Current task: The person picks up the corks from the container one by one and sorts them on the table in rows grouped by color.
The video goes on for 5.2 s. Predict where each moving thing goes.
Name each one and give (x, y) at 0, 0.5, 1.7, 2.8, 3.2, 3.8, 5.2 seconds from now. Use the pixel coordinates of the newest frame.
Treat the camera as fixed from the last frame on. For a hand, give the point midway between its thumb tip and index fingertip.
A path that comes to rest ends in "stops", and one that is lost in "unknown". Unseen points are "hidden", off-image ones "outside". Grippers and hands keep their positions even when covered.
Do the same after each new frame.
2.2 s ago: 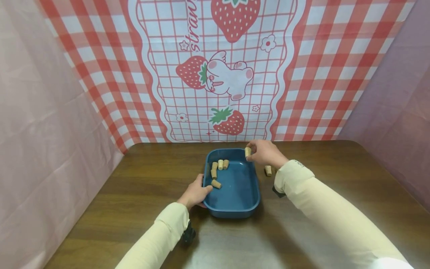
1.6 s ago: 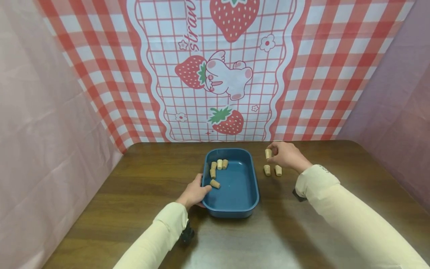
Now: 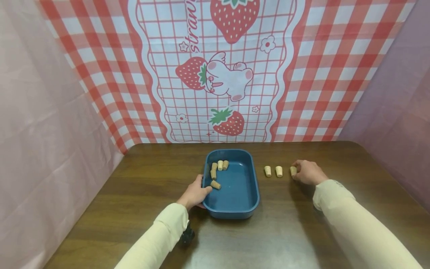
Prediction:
right hand: (297, 172) (297, 172) (295, 165) (266, 152) (254, 151) (240, 152) (227, 160)

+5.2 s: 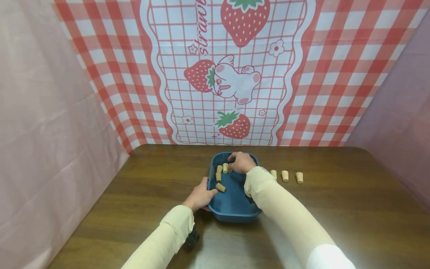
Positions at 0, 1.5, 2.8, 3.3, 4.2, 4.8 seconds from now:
light beige cork: (225, 168) (226, 170) (230, 159) (240, 157) (264, 160) (284, 165)
right hand: (232, 163) (230, 169) (233, 159) (244, 157) (267, 160) (287, 164)

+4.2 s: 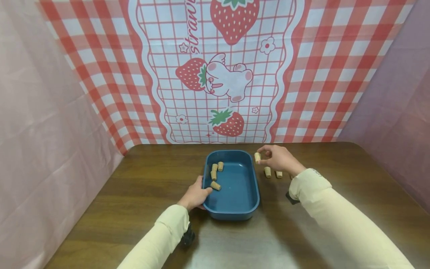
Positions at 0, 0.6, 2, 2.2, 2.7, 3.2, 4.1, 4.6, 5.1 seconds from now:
light beige cork: (257, 158) (277, 162) (305, 173) stops
right hand: (261, 157) (280, 161) (309, 173) (310, 174) (309, 174) (307, 168) (270, 159) (247, 159) (233, 159)

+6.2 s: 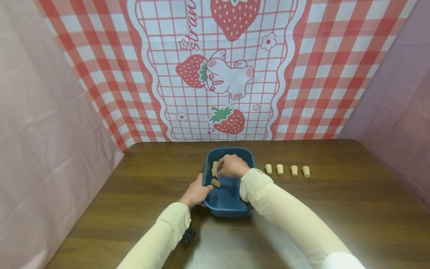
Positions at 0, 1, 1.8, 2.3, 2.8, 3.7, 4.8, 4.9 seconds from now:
brown cork: (216, 183) (216, 183) (216, 183) (218, 174) (228, 161) (254, 158) (272, 173) (272, 174)
right hand: (221, 173) (221, 183) (222, 183) (224, 177) (235, 165) (260, 161) (278, 177) (279, 179)

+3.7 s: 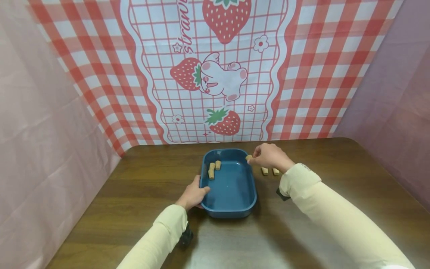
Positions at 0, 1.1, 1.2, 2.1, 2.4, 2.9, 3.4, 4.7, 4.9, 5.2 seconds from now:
brown cork: (249, 158) (267, 173) (268, 174) (267, 181) stops
right hand: (255, 162) (274, 177) (274, 178) (274, 184) (274, 183) (274, 184) (275, 183) (256, 161) (250, 161) (243, 161)

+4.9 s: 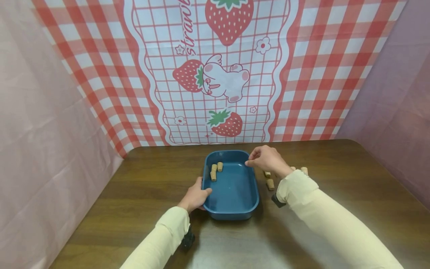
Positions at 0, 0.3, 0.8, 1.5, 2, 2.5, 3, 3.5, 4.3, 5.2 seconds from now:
brown cork: (213, 176) (213, 176) (213, 176) (213, 176) (213, 176) (213, 176) (214, 177) (214, 178) (216, 170) (225, 160)
right hand: (252, 162) (246, 162) (234, 164) (222, 167) (218, 170) (217, 173) (217, 177) (219, 179) (220, 171) (229, 162)

